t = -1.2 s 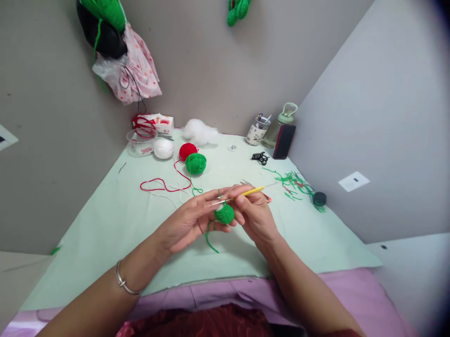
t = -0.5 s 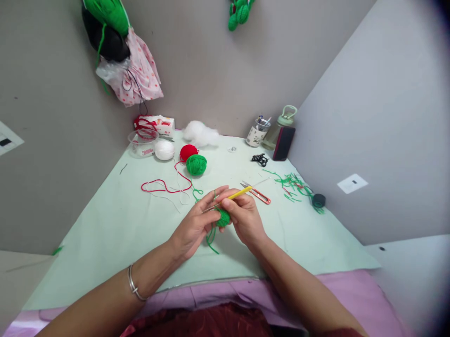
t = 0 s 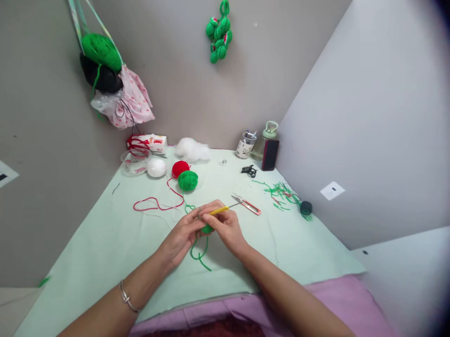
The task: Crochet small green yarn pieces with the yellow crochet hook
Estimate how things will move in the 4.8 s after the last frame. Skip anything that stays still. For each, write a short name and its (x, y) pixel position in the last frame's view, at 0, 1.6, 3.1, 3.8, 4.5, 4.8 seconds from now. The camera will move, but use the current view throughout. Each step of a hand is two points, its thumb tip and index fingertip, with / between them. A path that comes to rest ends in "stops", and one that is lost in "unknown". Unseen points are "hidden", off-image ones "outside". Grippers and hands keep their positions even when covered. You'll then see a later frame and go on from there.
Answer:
yellow crochet hook: (218, 212) (218, 223) (200, 215) (236, 196) (228, 192) (224, 192)
small green crocheted piece: (208, 227) (202, 227) (196, 223) (218, 198) (212, 188) (210, 187)
left hand: (211, 217)/(215, 209) (209, 219)/(209, 202) (199, 218)/(205, 208) (168, 177)/(161, 189) (199, 183)/(199, 194) (205, 196)/(206, 170)
right hand: (203, 215)/(199, 216) (199, 218)/(193, 218) (194, 225)/(189, 208) (218, 202)/(216, 194) (208, 191)/(210, 184) (207, 189)/(208, 182)

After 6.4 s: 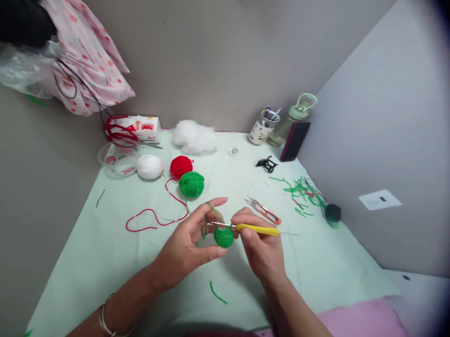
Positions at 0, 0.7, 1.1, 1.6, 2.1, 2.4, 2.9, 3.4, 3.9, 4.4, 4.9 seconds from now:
yellow crochet hook: (257, 229) (263, 235) (261, 234) (253, 232) (257, 232) (259, 237) (264, 228) (272, 243) (264, 310) outside (320, 201)
small green crocheted piece: (224, 237) (223, 244) (223, 245) (218, 237) (219, 238) (219, 240) (216, 245) (216, 242) (221, 227) (214, 235) (201, 228)
left hand: (228, 249)/(225, 203) (226, 255)/(224, 208) (225, 257)/(221, 209) (223, 251)/(221, 208) (223, 249)/(222, 210) (223, 252)/(222, 213) (219, 256)/(222, 217) (218, 252)/(223, 218) (227, 238)/(223, 200) (216, 230)/(231, 178) (212, 232)/(215, 169)
right hand: (242, 229)/(230, 222) (246, 232)/(234, 229) (240, 233)/(234, 229) (232, 231)/(230, 226) (233, 232)/(230, 228) (236, 235)/(231, 233) (247, 232)/(237, 233) (243, 241)/(232, 243) (237, 244)/(216, 252) (243, 246)/(231, 265) (274, 206)/(255, 210)

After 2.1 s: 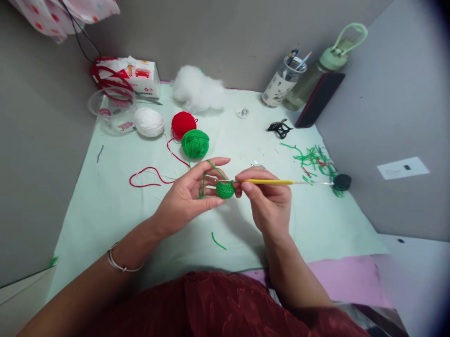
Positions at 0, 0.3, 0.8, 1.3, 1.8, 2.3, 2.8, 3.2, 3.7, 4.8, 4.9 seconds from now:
yellow crochet hook: (268, 182) (271, 186) (278, 177) (286, 190) (273, 247) hidden hidden (332, 190) (355, 149) (341, 105) (344, 110)
small green crocheted piece: (225, 189) (224, 190) (221, 195) (221, 193) (230, 170) (228, 147) (208, 150) (230, 142) (217, 134) (228, 148) (230, 146)
left hand: (228, 200)/(229, 162) (228, 202)/(229, 165) (224, 206)/(229, 169) (222, 203)/(230, 170) (237, 181)/(234, 143) unknown
right hand: (241, 183)/(237, 179) (244, 185)/(239, 182) (257, 180)/(245, 184) (252, 190)/(240, 191) (246, 191)/(224, 192) unknown

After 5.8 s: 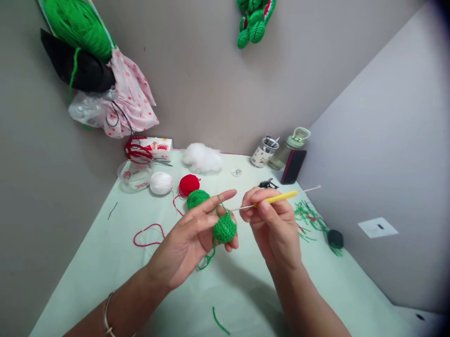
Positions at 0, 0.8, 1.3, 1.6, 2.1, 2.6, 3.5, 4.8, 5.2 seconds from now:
yellow crochet hook: (278, 198) (280, 215) (276, 198) (288, 210) (244, 276) (299, 214) (295, 209) (285, 210) (282, 218)
left hand: (222, 212)/(237, 194) (235, 232)/(233, 193) (235, 231)/(234, 196) (233, 233)/(232, 196) (227, 216)/(224, 191) (229, 231)/(229, 194) (220, 212)/(231, 201) (233, 242)/(241, 217) (226, 237)/(234, 228)
right hand: (259, 201)/(251, 205) (249, 215)/(242, 213) (259, 205)/(248, 210) (257, 216)/(246, 219) (231, 231)/(218, 235) (265, 217)/(258, 218) (268, 207)/(259, 208) (262, 219)/(249, 226) (254, 224)/(239, 230)

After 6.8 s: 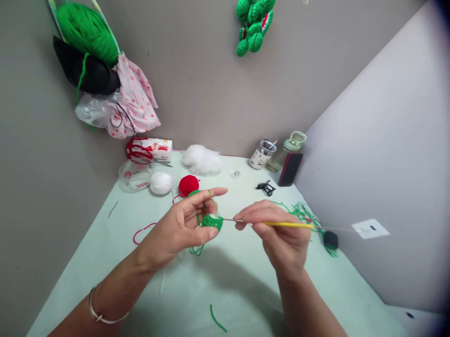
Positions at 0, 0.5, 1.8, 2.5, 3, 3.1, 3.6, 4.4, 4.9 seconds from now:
yellow crochet hook: (285, 224) (273, 207) (274, 211) (277, 216) (251, 266) (272, 263) (286, 215) (278, 223) (273, 202)
small green crocheted piece: (212, 223) (224, 219) (223, 222) (219, 223) (228, 220) (225, 224) (215, 226) (229, 228) (222, 222)
left hand: (220, 229)/(227, 191) (224, 218)/(227, 188) (233, 229)/(223, 185) (231, 230)/(226, 191) (227, 211)/(231, 196) (228, 213)/(234, 197) (221, 224)/(230, 194) (237, 234)/(234, 196) (232, 230)/(229, 194)
right hand: (252, 224)/(244, 221) (249, 207)/(242, 208) (247, 213)/(240, 211) (248, 220)/(235, 222) (235, 232)/(223, 231) (243, 232)/(231, 228) (259, 217)/(249, 216) (246, 219)/(238, 216) (255, 208)/(245, 214)

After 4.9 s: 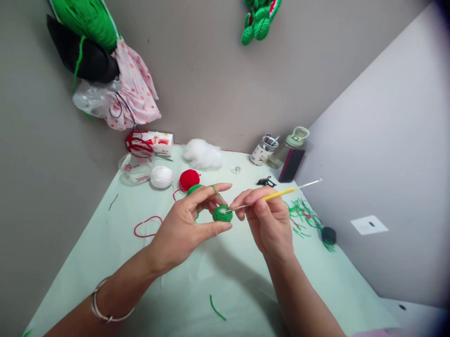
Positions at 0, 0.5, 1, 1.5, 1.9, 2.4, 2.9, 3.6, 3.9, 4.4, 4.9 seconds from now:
yellow crochet hook: (276, 195) (271, 237) (277, 247) (293, 210) (273, 195) (283, 198) (283, 221) (275, 198) (278, 208) (271, 229) (284, 241)
left hand: (233, 223)/(230, 187) (230, 216)/(228, 186) (228, 206)/(238, 195) (232, 223)/(234, 190) (234, 223)/(235, 189) (222, 214)/(241, 195) (238, 226)/(236, 190) (238, 229)/(234, 189) (238, 230)/(235, 192) (239, 228)/(233, 193) (227, 205)/(230, 190)
right hand: (258, 200)/(247, 207) (238, 219)/(225, 219) (244, 219)/(233, 217) (262, 210)/(254, 209) (258, 195)/(251, 201) (263, 198)/(256, 201) (244, 213)/(241, 210) (255, 205)/(244, 210) (251, 215)/(239, 218) (240, 226)/(226, 223) (243, 224)/(231, 219)

